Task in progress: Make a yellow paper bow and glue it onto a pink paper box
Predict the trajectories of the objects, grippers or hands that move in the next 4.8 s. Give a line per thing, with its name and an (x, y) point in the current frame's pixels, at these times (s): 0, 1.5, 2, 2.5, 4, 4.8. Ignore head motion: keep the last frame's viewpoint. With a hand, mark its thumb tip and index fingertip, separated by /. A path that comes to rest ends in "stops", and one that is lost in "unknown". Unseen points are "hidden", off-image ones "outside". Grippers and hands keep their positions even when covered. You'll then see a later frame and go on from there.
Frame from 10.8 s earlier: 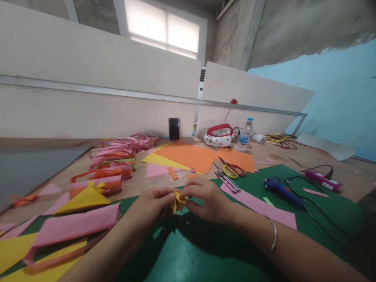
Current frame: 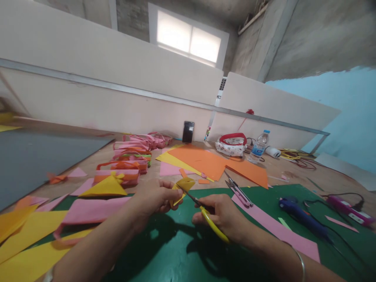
right hand: (194, 221)/(206, 223) (196, 215)/(207, 215) (195, 214)/(201, 215) (194, 213)/(202, 214) (194, 215)/(204, 216) (195, 216)/(197, 212)

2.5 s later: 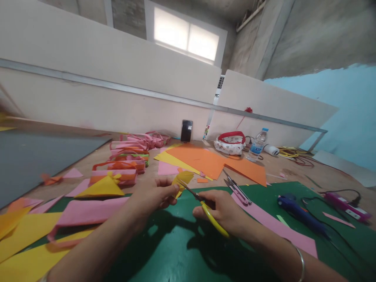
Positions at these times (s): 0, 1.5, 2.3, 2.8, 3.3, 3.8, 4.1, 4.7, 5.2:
small folded yellow paper: (183, 181) (183, 185) (179, 184) (180, 183) (186, 188) (191, 194) stops
right hand: (192, 212)/(200, 213) (192, 215)/(202, 216) (193, 216)/(195, 212) (196, 214)/(199, 212) (191, 216)/(197, 212) (196, 216)/(191, 210) (195, 216)/(195, 215) stops

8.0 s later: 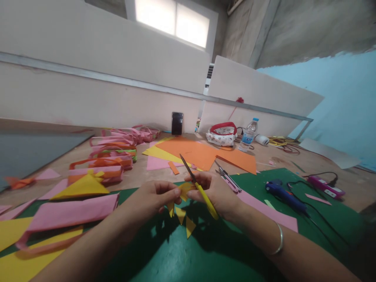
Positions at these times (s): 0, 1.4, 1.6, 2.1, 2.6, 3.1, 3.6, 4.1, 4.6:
small folded yellow paper: (182, 193) (174, 186) (174, 186) (173, 185) (174, 186) (175, 185) (176, 184) (177, 181) (180, 184)
yellow and red handled scissors: (200, 189) (207, 196) (207, 196) (206, 196) (206, 197) (206, 196) (206, 196) (207, 184) (205, 178)
left hand: (186, 189)/(182, 201) (177, 183)/(169, 196) (177, 181)/(172, 195) (175, 179)/(171, 193) (176, 182)/(174, 196) (177, 181)/(174, 196) (176, 186)/(175, 193) (172, 181)/(175, 184) (178, 185)/(177, 189)
right hand: (183, 198)/(184, 182) (196, 211)/(196, 203) (196, 211)/(196, 202) (196, 212)/(196, 202) (195, 213)/(196, 204) (194, 212)/(196, 204) (195, 212)/(196, 202) (190, 188)/(190, 176) (192, 183)/(192, 167)

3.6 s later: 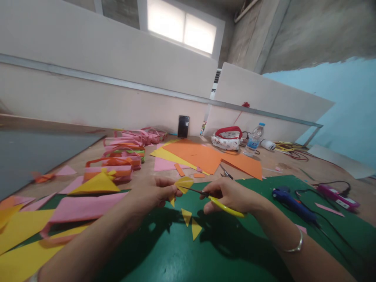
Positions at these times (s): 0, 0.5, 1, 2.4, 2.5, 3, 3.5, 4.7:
small folded yellow paper: (183, 185) (184, 182) (188, 186) (199, 186) (192, 190) (188, 191) (188, 191) (190, 194)
yellow and red handled scissors: (212, 199) (214, 187) (212, 181) (215, 183) (211, 186) (213, 185) (212, 186) (208, 188)
left hand: (184, 188)/(183, 194) (180, 182)/(182, 185) (185, 187)/(184, 191) (203, 200)/(199, 187) (207, 206)/(203, 194) (190, 187)/(195, 194) (194, 193)/(194, 198) (194, 196)/(195, 196)
right hand: (202, 214)/(202, 204) (198, 190)/(197, 178) (199, 185)/(199, 170) (198, 187)/(200, 173) (195, 192)/(197, 176) (201, 191)/(198, 177) (200, 193)/(198, 179) (194, 196)/(194, 179)

